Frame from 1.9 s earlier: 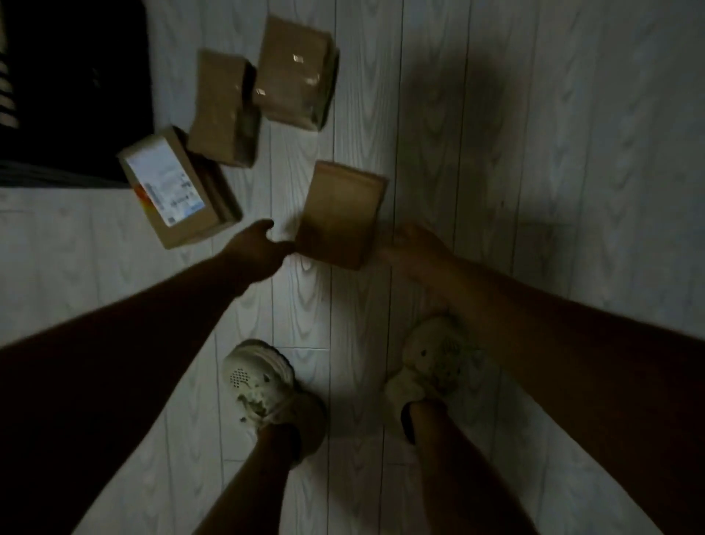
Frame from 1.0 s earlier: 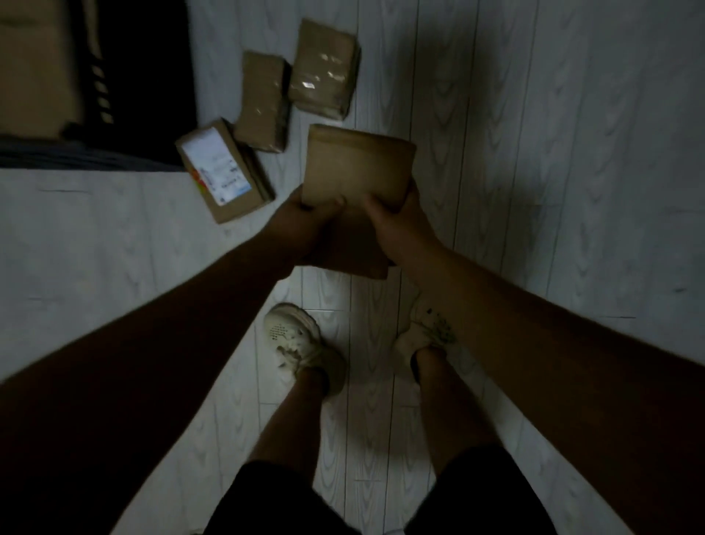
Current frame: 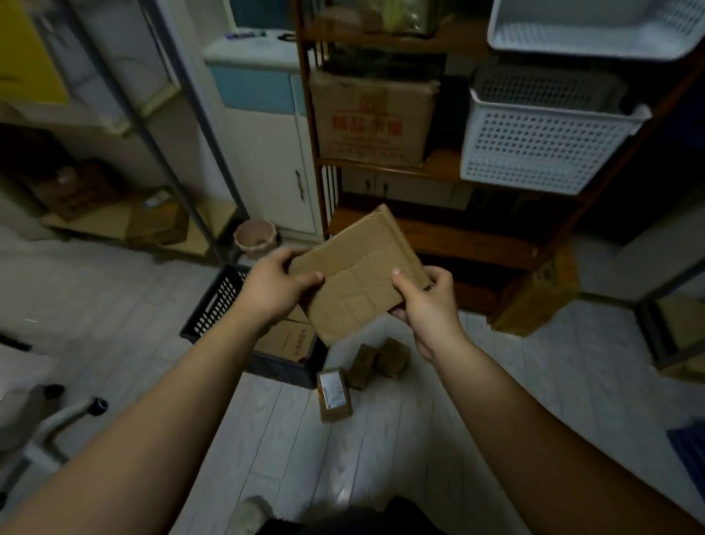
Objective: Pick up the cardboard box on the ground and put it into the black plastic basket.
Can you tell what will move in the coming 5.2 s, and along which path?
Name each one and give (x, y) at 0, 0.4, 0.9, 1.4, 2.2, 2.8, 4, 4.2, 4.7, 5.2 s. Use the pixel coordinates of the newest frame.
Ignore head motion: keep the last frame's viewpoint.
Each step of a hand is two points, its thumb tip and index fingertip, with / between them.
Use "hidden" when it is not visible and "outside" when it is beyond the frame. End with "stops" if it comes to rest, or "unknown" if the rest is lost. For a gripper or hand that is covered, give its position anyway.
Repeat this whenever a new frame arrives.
plain brown cardboard box: (358, 274) (190, 218) (170, 192) (173, 182) (250, 292) (261, 293) stops
left hand: (323, 269)/(308, 241) (153, 229)/(133, 184) (137, 194)/(131, 171) (147, 185)/(148, 160) (238, 300)/(240, 283) (251, 299)/(255, 284) (169, 232)/(181, 205) (167, 251)/(190, 216) (246, 317)/(263, 272) (332, 302)/(334, 270)
right hand: (395, 269)/(416, 264) (233, 223)/(254, 213) (184, 211)/(226, 188) (178, 201)/(219, 179) (253, 302)/(266, 290) (263, 304)/(273, 289) (218, 238)/(257, 232) (215, 275)/(263, 266) (307, 366)/(361, 346) (380, 349)/(417, 334)

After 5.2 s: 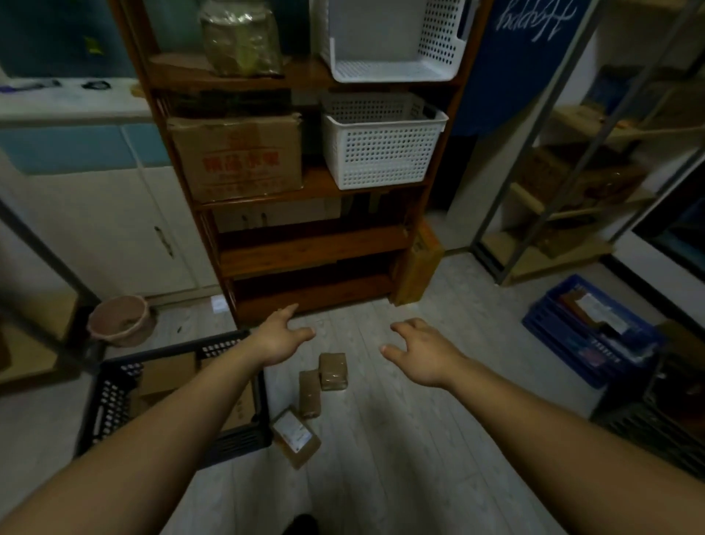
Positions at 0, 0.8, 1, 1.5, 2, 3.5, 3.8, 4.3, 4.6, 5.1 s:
cardboard box with white shipping label: (294, 436) (294, 436) (294, 436) (295, 432) (303, 386) outside outside (12, 323) (70, 365) (152, 412)
left hand: (316, 326)/(296, 299) (293, 407)/(277, 404) (297, 430)/(281, 431) (298, 439)/(291, 437) (301, 403)/(288, 392) outside outside outside (40, 377)/(37, 354) (135, 426)/(131, 401)
right hand: (379, 343)/(393, 320) (328, 377)/(328, 372) (310, 411)/(310, 405) (304, 437)/(303, 421) (310, 399)/(315, 377) (33, 319)/(50, 290) outside/(6, 268) (32, 330)/(52, 293) (92, 378)/(114, 339) (169, 420)/(178, 396)

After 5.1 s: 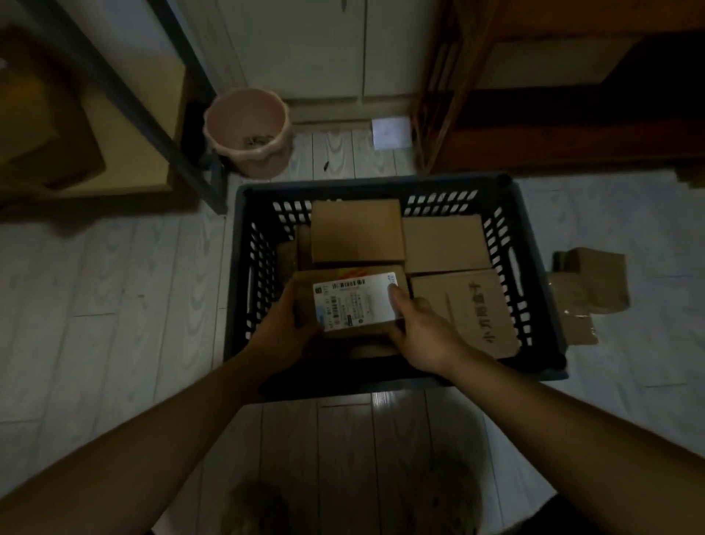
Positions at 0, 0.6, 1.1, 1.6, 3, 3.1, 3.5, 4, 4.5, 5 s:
cardboard box with white shipping label: (350, 301) (353, 309) (357, 308) (376, 309) stops
left hand: (324, 321)/(309, 270) (332, 343)/(334, 285) (332, 339)/(335, 285) (368, 343)/(336, 282) unknown
right hand: (382, 323)/(389, 278) (377, 336)/(372, 285) (379, 334)/(374, 283) (393, 334)/(408, 287) unknown

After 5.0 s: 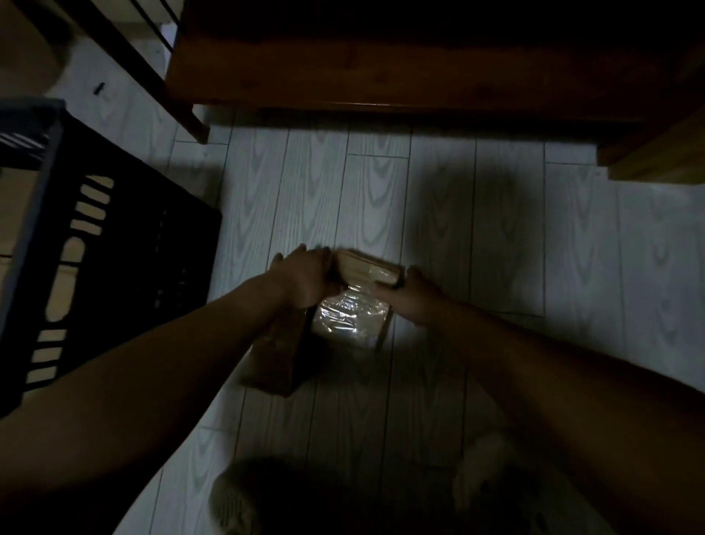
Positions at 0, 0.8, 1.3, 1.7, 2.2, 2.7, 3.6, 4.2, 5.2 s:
wide taped cardboard box: (356, 299) (357, 130) outside hidden hidden hidden hidden outside outside
left hand: (348, 286)/(335, 259) (339, 141)/(314, 86) (238, 7)/outside unknown
right hand: (373, 287)/(379, 278) (366, 119)/(409, 74) outside unknown

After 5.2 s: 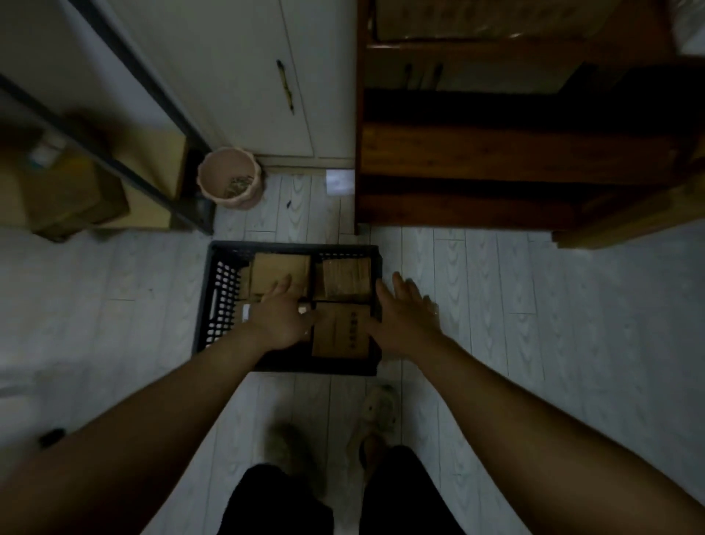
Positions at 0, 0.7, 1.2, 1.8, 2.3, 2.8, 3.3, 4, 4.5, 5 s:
narrow taped cardboard box: (425, 326) (425, 326) (425, 326) (425, 326) (425, 326) (430, 320) (434, 278) (453, 295) (587, 443) outside
left hand: (325, 307)/(302, 272) outside/(392, 443) outside/(631, 525) (526, 393)/(473, 357) (434, 344)/(408, 337) (427, 322)/(426, 326) (422, 289)/(407, 279) (440, 317)/(408, 292) (575, 512)/(559, 517) outside
right hand: (360, 315)/(381, 271) outside/(614, 465) outside (643, 402)/(644, 363) (454, 325)/(455, 305) (429, 309)/(429, 291) (449, 281)/(457, 261) (477, 293)/(486, 265) (648, 458)/(665, 361) outside

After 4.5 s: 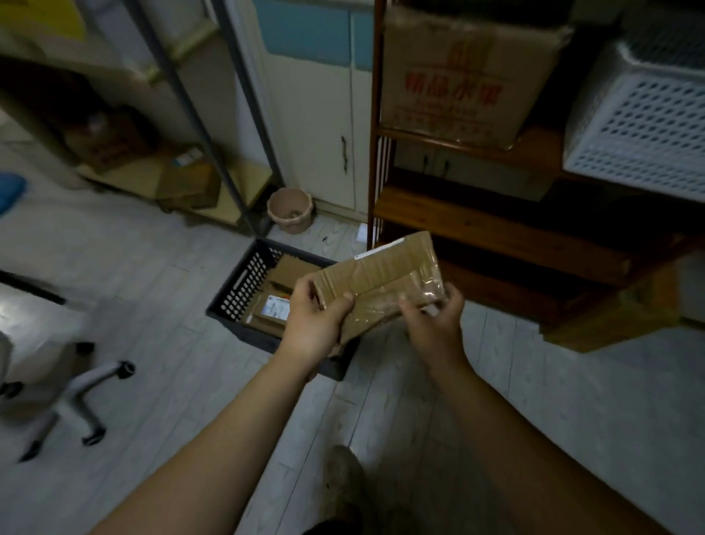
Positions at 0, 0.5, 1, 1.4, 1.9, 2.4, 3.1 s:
narrow taped cardboard box: (377, 285) (226, 298) (86, 249) (106, 146) (171, 177) (222, 241) (256, 260)
left hand: (350, 293)/(335, 276) (199, 332)/(211, 299) (64, 265)/(76, 222) (79, 151)/(94, 124) (133, 171)/(151, 153) (206, 236)/(214, 223) (245, 259)/(248, 246)
right hand: (401, 296)/(440, 273) (211, 315)/(276, 254) (56, 295)/(147, 236) (94, 175)/(147, 145) (147, 185)/(202, 178) (209, 245)/(240, 237) (235, 268)/(256, 258)

